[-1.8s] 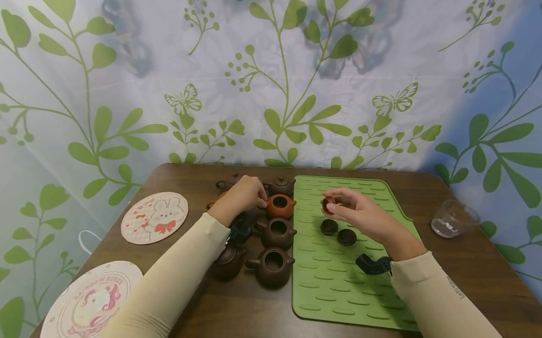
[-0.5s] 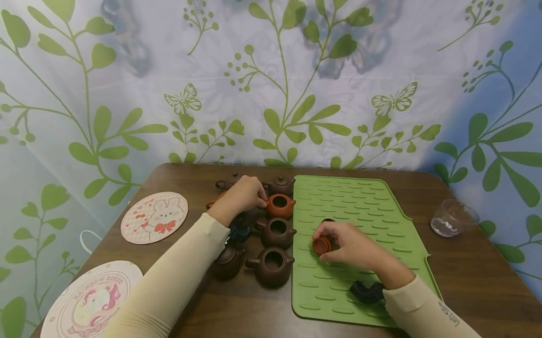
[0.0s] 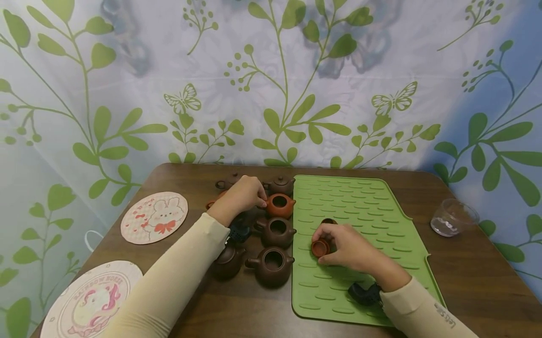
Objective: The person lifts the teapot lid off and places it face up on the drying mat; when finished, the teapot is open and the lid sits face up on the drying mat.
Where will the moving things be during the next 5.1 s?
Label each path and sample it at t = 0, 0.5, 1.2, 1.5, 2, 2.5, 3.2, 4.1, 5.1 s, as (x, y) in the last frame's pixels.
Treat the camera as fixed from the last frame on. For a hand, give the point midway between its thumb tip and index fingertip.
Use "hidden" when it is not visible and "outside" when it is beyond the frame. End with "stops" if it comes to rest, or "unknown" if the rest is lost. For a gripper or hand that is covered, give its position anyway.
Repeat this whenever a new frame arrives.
left hand: (270, 206) (270, 206) (270, 206) (270, 206) (270, 206) (269, 206) (263, 198) (270, 185) (270, 184)
right hand: (320, 254) (319, 255) (323, 251) (324, 250) (326, 247) (326, 243) (314, 217) (286, 180) (282, 178)

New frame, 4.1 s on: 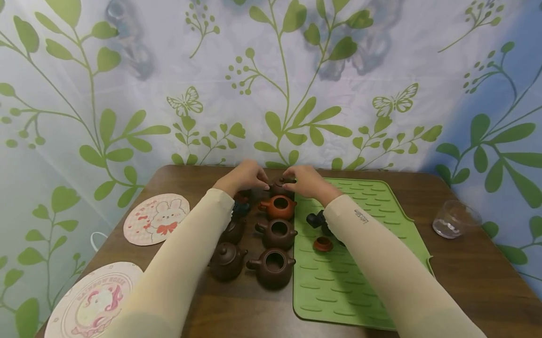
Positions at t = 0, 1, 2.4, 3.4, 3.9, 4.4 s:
dark brown clay teapot lid: (280, 182) (280, 182) (292, 177) (297, 179) (307, 177) (327, 185)
right hand: (287, 182) (283, 179) (294, 176) (302, 172) (311, 172) (326, 184)

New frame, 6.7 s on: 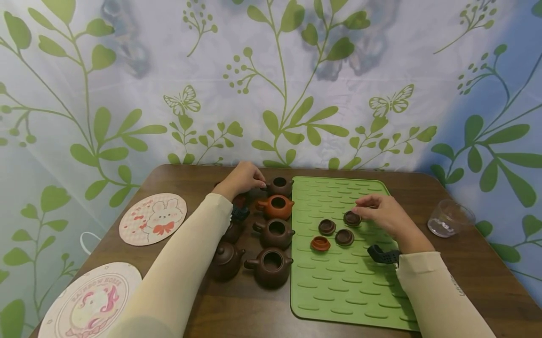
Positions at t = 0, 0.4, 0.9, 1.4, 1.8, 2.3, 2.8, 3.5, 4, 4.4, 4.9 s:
left hand: (269, 186) (269, 184) (269, 178) (249, 191) (220, 224) (209, 248) (209, 257) stops
right hand: (358, 206) (358, 205) (357, 204) (341, 202) (282, 212) (224, 248) (217, 251) (219, 250) (219, 252) (219, 251) (219, 247)

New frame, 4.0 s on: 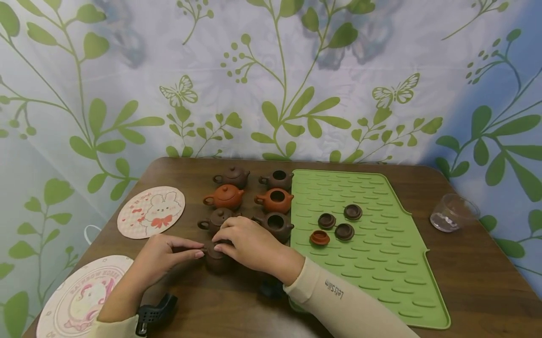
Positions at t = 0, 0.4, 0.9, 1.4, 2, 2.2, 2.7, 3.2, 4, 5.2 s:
dark brown clay teapot lid: (217, 247) (217, 247) (216, 244) (245, 221) (312, 186) (318, 185) (327, 191) (319, 200) (314, 202) (313, 203)
right hand: (217, 248) (217, 247) (216, 243) (249, 220) (316, 180) (322, 177) (326, 191) (319, 200) stops

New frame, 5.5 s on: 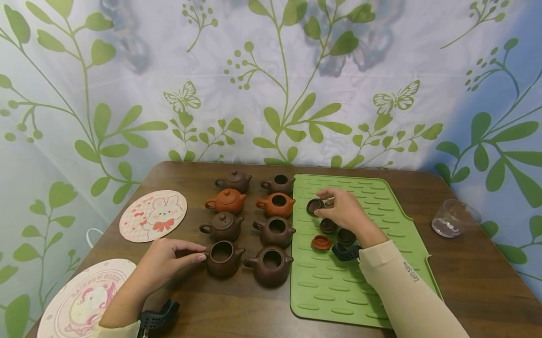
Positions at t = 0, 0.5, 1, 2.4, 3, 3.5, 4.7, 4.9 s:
left hand: (209, 255) (209, 253) (204, 231) (214, 225) stops
right hand: (320, 204) (320, 202) (309, 197) (221, 218) (221, 220) (221, 218) (223, 211) (224, 210)

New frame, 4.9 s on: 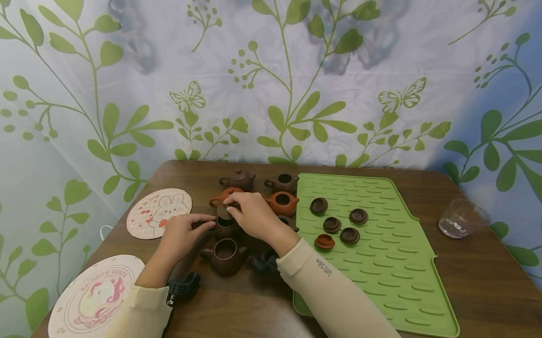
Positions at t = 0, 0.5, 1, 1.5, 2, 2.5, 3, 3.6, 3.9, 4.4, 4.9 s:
dark brown clay teapot lid: (225, 211) (230, 208) (271, 198) (328, 189) (348, 192) (344, 204) (343, 206) stops
right hand: (228, 208) (235, 206) (273, 191) (326, 185) (345, 191) (342, 205) (342, 203) (345, 197) stops

